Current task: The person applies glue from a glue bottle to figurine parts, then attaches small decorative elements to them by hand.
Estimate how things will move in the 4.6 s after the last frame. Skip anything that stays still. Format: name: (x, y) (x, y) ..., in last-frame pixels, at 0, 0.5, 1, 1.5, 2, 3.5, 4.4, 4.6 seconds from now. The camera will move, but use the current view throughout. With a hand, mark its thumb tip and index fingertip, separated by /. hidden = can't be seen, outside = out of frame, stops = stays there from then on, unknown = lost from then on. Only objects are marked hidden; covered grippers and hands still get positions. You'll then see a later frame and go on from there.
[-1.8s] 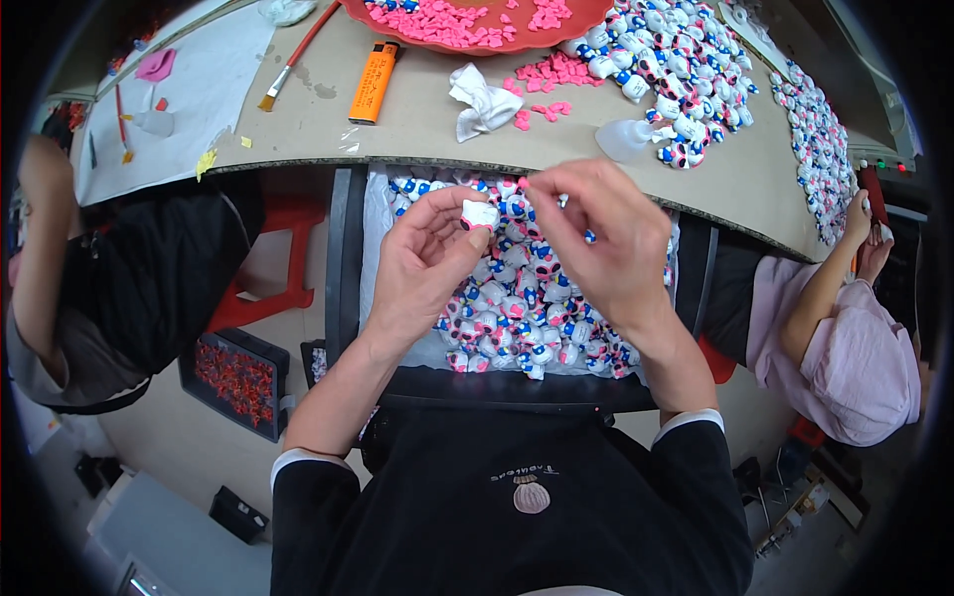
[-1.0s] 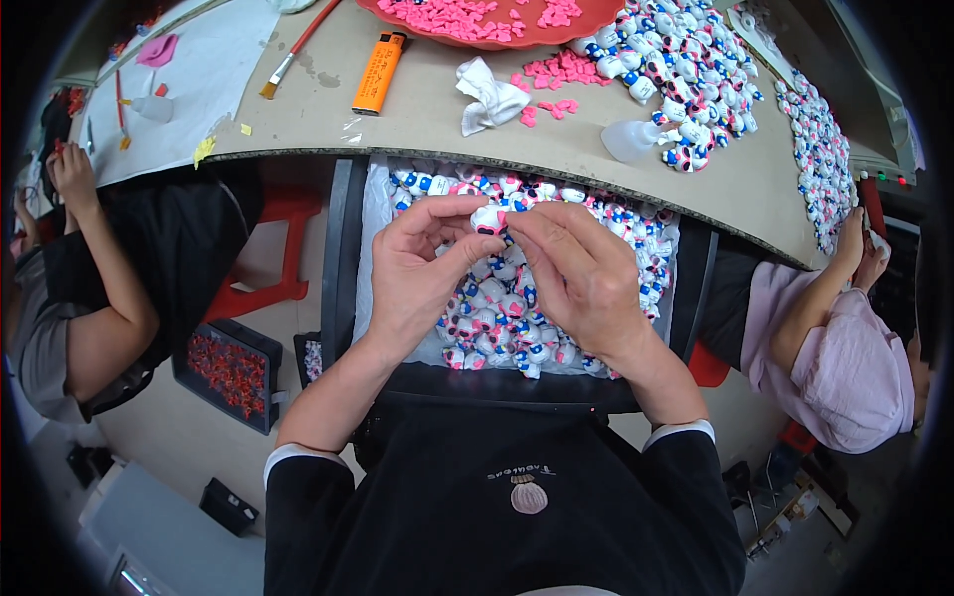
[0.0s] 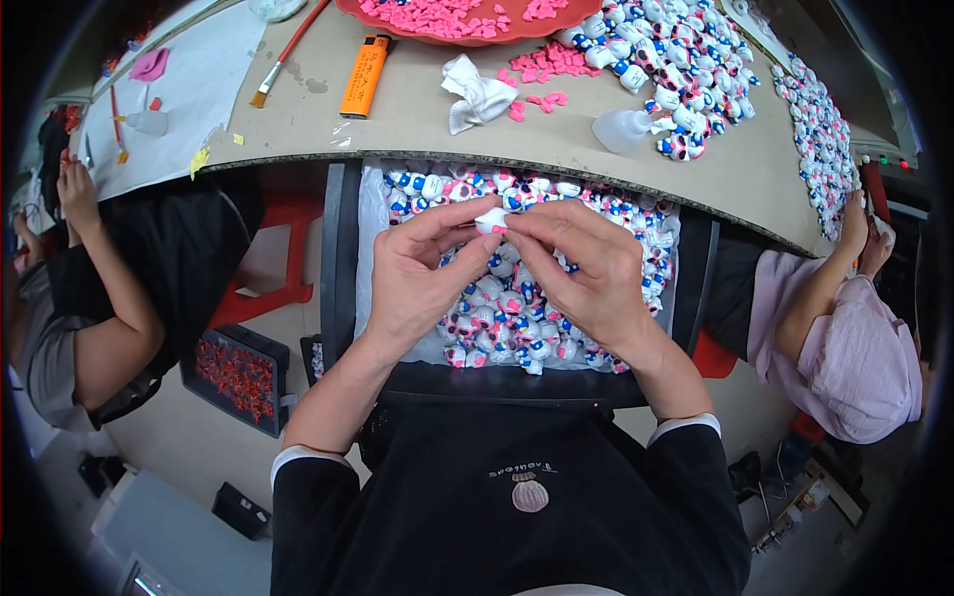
translucent glue bottle: (622, 130) (622, 130) (641, 134) (712, 198) (662, 214) (623, 266) stops
white, blue and pink figurine: (490, 222) (502, 245) hidden hidden hidden hidden hidden hidden
white, blue and pink figurine: hidden hidden hidden (623, 136) (549, 202) (506, 212) stops
small pink bow: (499, 229) (510, 253) hidden hidden hidden hidden hidden hidden
left hand: (493, 248)/(492, 201) (502, 266)/(504, 230) (591, 116)/(601, 95) (625, 162)/(632, 116) (532, 205)/(552, 171) (508, 239)/(501, 186) stops
right hand: (520, 240)/(518, 220) (530, 261)/(527, 245) (620, 156)/(638, 127) (682, 204)/(698, 172) (640, 231)/(640, 182) (583, 286)/(608, 237) stops

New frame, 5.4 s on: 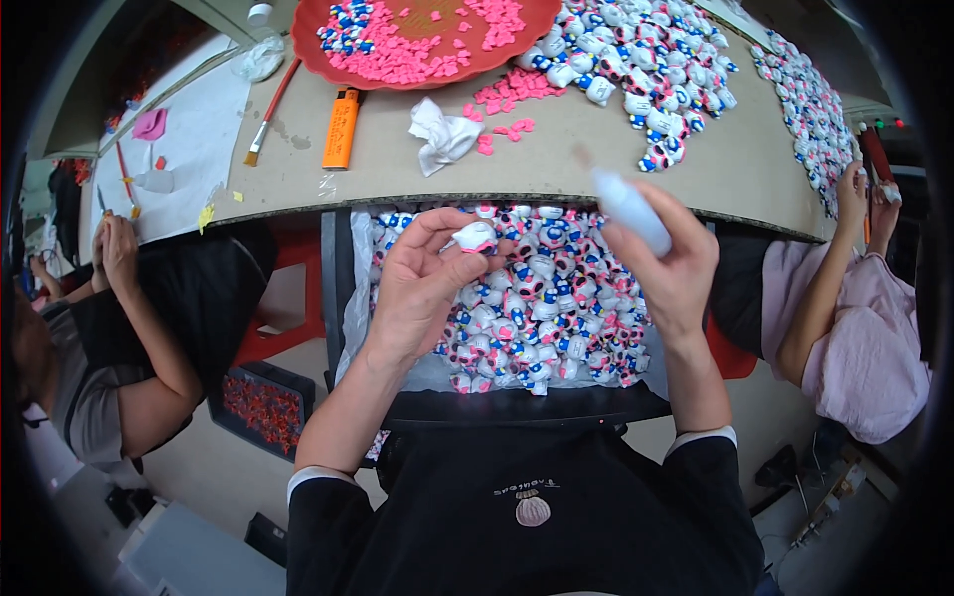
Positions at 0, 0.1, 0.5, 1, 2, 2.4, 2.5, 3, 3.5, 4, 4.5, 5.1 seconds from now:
translucent glue bottle: (630, 210) (626, 167) (588, 125) stops
white, blue and pink figurine: (475, 237) (471, 232) (459, 237) (439, 242) (471, 253) (470, 253) (492, 259) (556, 279) (769, 144) (771, 133) stops
small pink bow: hidden hidden hidden hidden hidden (480, 257) (500, 266) hidden hidden hidden hidden hidden
left hand: (480, 262)/(473, 218) (468, 250)/(469, 212) (451, 255)/(454, 217) (444, 259)/(439, 219) (478, 271)/(468, 231) (476, 270)/(473, 232) (493, 286)/(493, 244) (535, 291)/(540, 257) (700, 221)/(696, 208) (619, 321)/(632, 306) (636, 320)/(640, 305) (514, 309)/(526, 266)
right hand: (598, 232)/(614, 186) (595, 184)/(608, 147) (577, 146)/(613, 105) (491, 152)/(495, 146) (492, 259)/(492, 245) (501, 264)/(495, 246) (524, 278)/(522, 262) (578, 301)/(583, 286) (758, 151)/(767, 141) (765, 147)/(791, 136) (789, 166)/(796, 154) (570, 280)/(581, 248)

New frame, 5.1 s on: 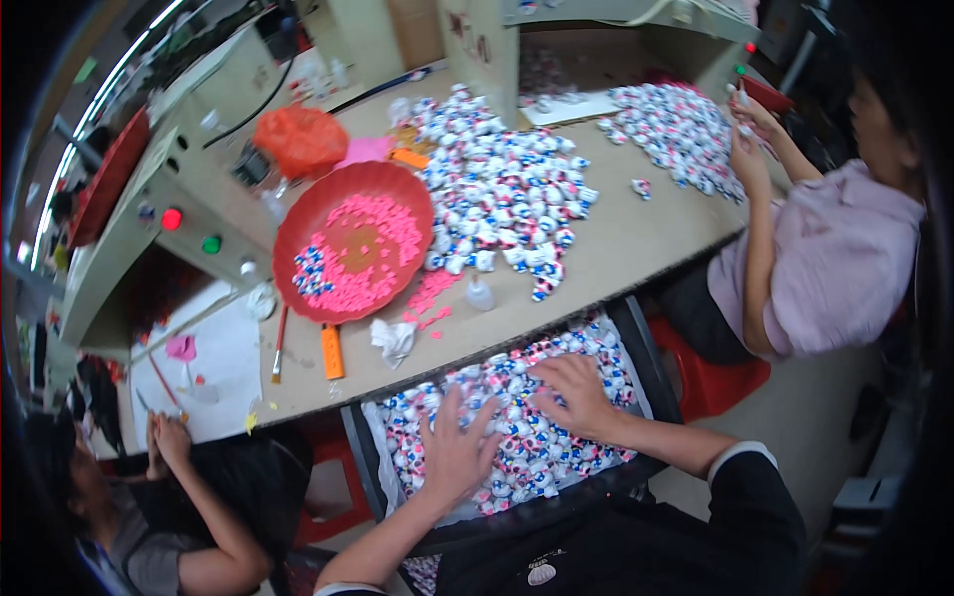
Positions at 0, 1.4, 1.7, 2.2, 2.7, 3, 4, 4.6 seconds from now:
left hand: (501, 438)/(495, 404) (484, 424)/(478, 390) (487, 423)/(485, 403) (496, 426)/(488, 402) (487, 424)/(472, 387) (502, 416)/(474, 374) (451, 399)/(435, 369) (465, 487)/(440, 445)
right hand: (535, 400)/(532, 373) (510, 411)/(502, 383) (522, 414)/(523, 395) (518, 396)/(524, 388) (506, 396)/(504, 377) (526, 384)/(512, 355) (449, 403)/(441, 374) (560, 371)/(552, 341)

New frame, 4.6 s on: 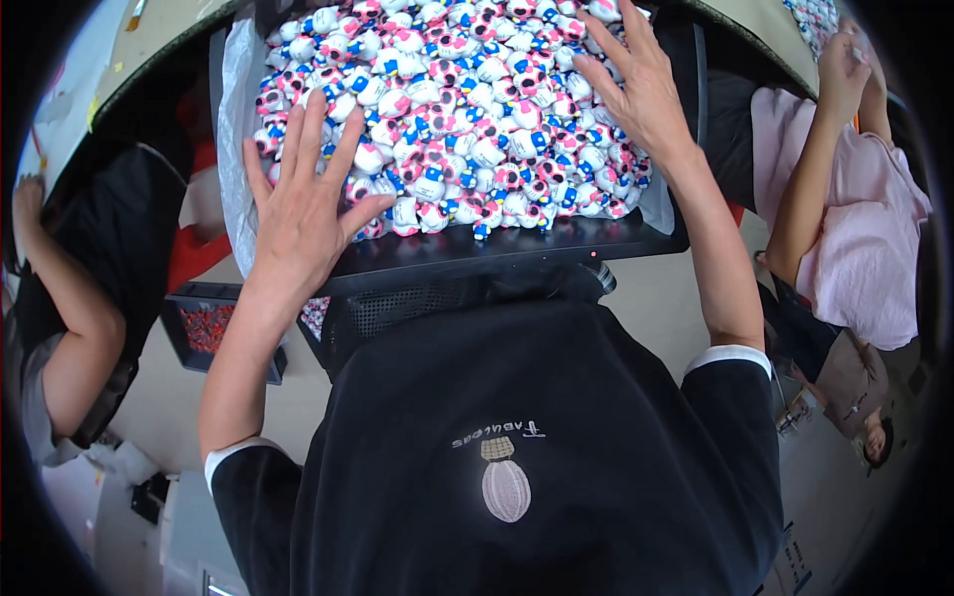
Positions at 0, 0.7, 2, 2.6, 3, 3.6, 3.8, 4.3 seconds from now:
translucent glue bottle: outside outside outside outside outside (743, 11) (687, 27) (614, 35)
white, blue and pink figurine: hidden hidden (546, 29) outside (502, 74) hidden hidden hidden
white, blue and pink figurine: hidden hidden hidden hidden hidden outside outside (458, 7)
left hand: (382, 189)/(357, 113) (423, 233)/(435, 171) (537, 43)/outside outside (512, 81)/(498, 51) outside outside (469, 25)/outside
right hand: (580, 58)/(586, 16) (572, 200)/(564, 167) (557, 14)/outside outside outside (720, 10)/outside (640, 36)/outside (565, 59)/(583, 8)

